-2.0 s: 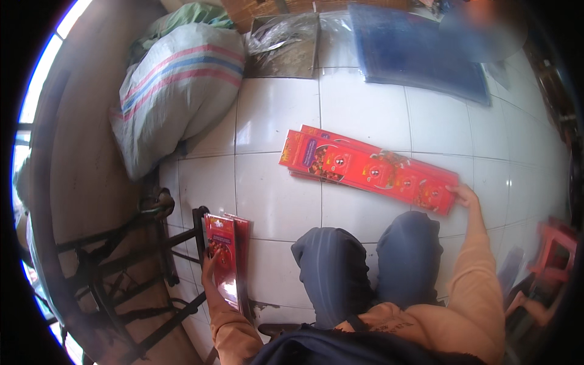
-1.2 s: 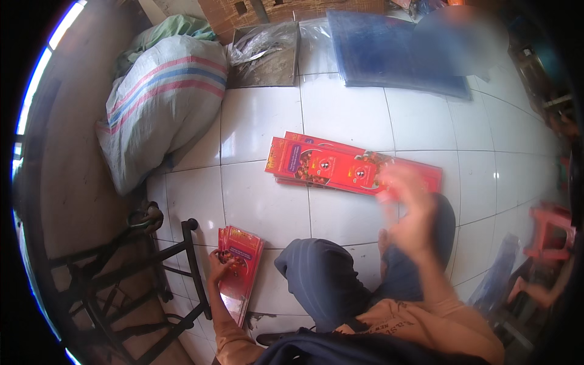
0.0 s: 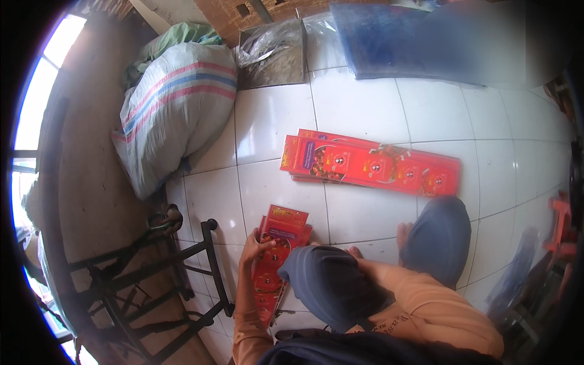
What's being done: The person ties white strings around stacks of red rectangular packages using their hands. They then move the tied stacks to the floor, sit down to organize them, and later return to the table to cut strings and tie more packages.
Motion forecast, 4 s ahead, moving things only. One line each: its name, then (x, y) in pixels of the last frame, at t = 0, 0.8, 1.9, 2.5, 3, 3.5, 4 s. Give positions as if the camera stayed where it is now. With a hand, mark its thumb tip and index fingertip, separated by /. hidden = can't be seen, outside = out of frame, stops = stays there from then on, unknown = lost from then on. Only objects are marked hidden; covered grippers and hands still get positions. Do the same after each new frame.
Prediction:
small stack of red packages: (275, 258) (187, 211) (379, 174) (373, 171) (374, 175) (376, 172) hidden
left hand: (275, 242)/(266, 230) (134, 207)/(137, 176) (331, 174)/(340, 180) (405, 193)/(411, 187) (303, 185)/(316, 194) (291, 176)/(307, 179) (247, 142)/(270, 139)
right hand: (325, 245)/(325, 246) (184, 231)/(199, 135) (317, 156)/(316, 123) (389, 144)/(394, 152) (351, 131)/(354, 134) (323, 131)/(327, 143) (497, 159)/(483, 162)

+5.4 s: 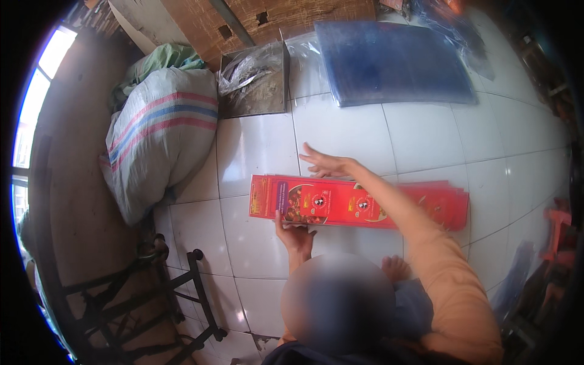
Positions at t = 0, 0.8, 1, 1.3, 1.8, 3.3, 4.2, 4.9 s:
large stack of red packages: (360, 203) (363, 208) (362, 207) (361, 207) (358, 210) (370, 217) (477, 218) (547, 234)
left hand: (272, 215)/(286, 207) (249, 197)/(259, 186) (242, 191)/(257, 185) (242, 186)/(265, 193) (244, 187)/(261, 193) (227, 222)/(248, 223) (284, 134)/(321, 167) (469, 6)/(468, 49)
right hand: (306, 146)/(301, 159) (461, 184)/(442, 188) (458, 183)/(444, 190) (464, 182)/(443, 188) (460, 184)/(442, 189) (461, 157)/(449, 165) (523, 196)/(510, 199) unknown

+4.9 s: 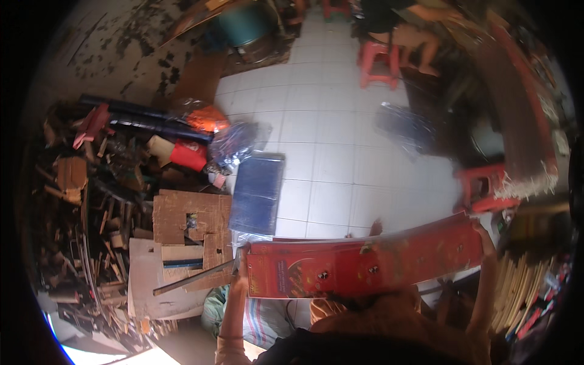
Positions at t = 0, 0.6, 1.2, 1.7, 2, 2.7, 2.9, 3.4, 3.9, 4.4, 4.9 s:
large stack of red packages: (369, 266) (438, 271) (502, 266) (526, 256) (534, 247) (552, 228) (555, 226) (560, 221) (570, 202) hidden hidden
left hand: (242, 241)/(268, 243) (345, 205)/(363, 221) (478, 187)/(470, 209) (506, 204)/(497, 219) (513, 219)/(507, 227) (532, 254)/(527, 248) (534, 247)/(529, 241) (542, 237)/(536, 232) (557, 220)/(552, 214) (569, 170)/(562, 164) unknown
right hand: (476, 222)/(465, 222) (521, 267)/(511, 264) (548, 267)/(542, 265) (561, 247)/(557, 245) (565, 226)/(560, 225) unknown

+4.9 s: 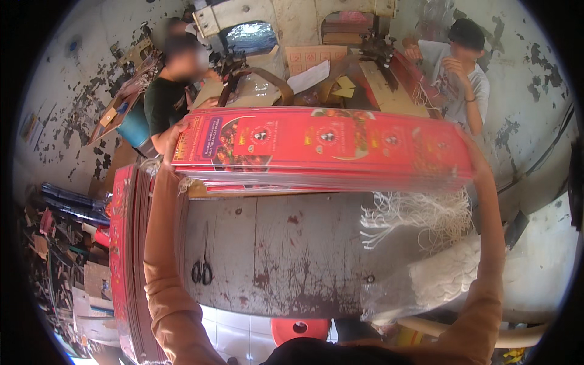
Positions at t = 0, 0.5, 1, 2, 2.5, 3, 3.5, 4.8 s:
large stack of red packages: (327, 144) (324, 134) (308, 133) stops
left hand: (185, 123)/(203, 122) (197, 121)/(210, 127) (236, 256)/(233, 249) (226, 281)/(211, 272) (222, 281)/(208, 272) (221, 281)/(206, 271) (225, 282)/(208, 271) (261, 296)/(243, 272)
right hand: (457, 126)/(443, 128) (439, 128)/(433, 128) (426, 226)/(436, 206) (331, 316)/(330, 310) (334, 318)/(331, 311) (326, 324)/(325, 317) (325, 323)/(326, 315) (332, 313)/(337, 306)

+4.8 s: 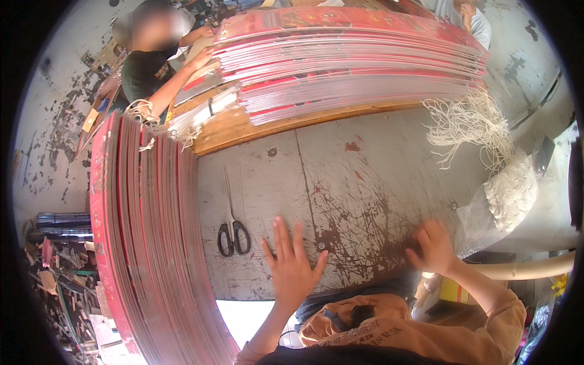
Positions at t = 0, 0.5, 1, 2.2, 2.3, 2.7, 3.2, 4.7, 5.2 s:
single long red package: hidden hidden hidden (357, 13) (356, 14) (387, 194) (388, 219) (388, 217) (382, 200)
white string: hidden hidden hidden hidden hidden hidden hidden (444, 134) (398, 180)
left hand: (324, 252)/(296, 224) (321, 247)/(299, 224) (321, 241)/(302, 219) (248, 162)/(248, 160) (250, 163)/(250, 160) (246, 163)/(284, 169) (351, 268)/(356, 214) (296, 229)/(282, 199) (285, 203)/(273, 180)
right hand: (411, 251)/(417, 238) (408, 247)/(415, 237) (410, 239)/(420, 234) (370, 28)/(373, 9) (375, 30)/(375, 7) (413, 215)/(401, 194) (471, 206)/(490, 180) (448, 144)/(447, 140) (359, 211)/(355, 201)

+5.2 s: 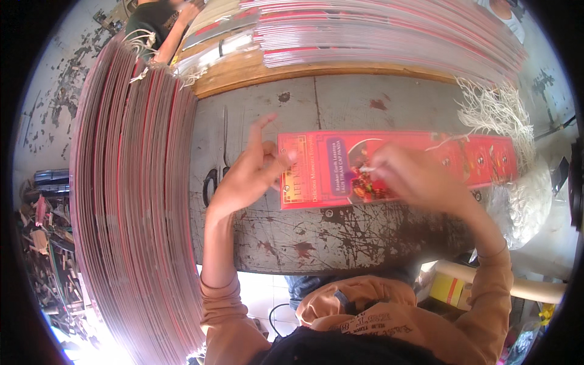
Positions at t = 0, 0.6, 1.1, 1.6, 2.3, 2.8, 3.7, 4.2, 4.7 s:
single long red package: (411, 166) (422, 178) (420, 183) (427, 173) (434, 177) (436, 179) (442, 180) (434, 182) (431, 190)
white string: (429, 148) (414, 161) (440, 174) (405, 139) stops
black-handled scissors: (224, 166) (224, 166) (224, 166) (224, 166) (260, 180) (320, 170) (415, 138) (418, 153) (402, 180)
left hand: (295, 152)/(282, 128) (310, 192)/(329, 172) (310, 194)/(324, 185) (303, 188)/(311, 180) (254, 155)/(247, 145) (322, 159)/(331, 144) (344, 214)/(342, 161) (323, 233)/(305, 200) (343, 257)/(339, 236)
right hand: (381, 175)/(379, 163) (349, 185)/(337, 176) (431, 134)/(418, 122) (350, 178)/(344, 151) (353, 166)/(353, 152) (343, 192)/(338, 179) (394, 133)/(369, 123) (404, 153)/(390, 151) (392, 187)/(381, 192)

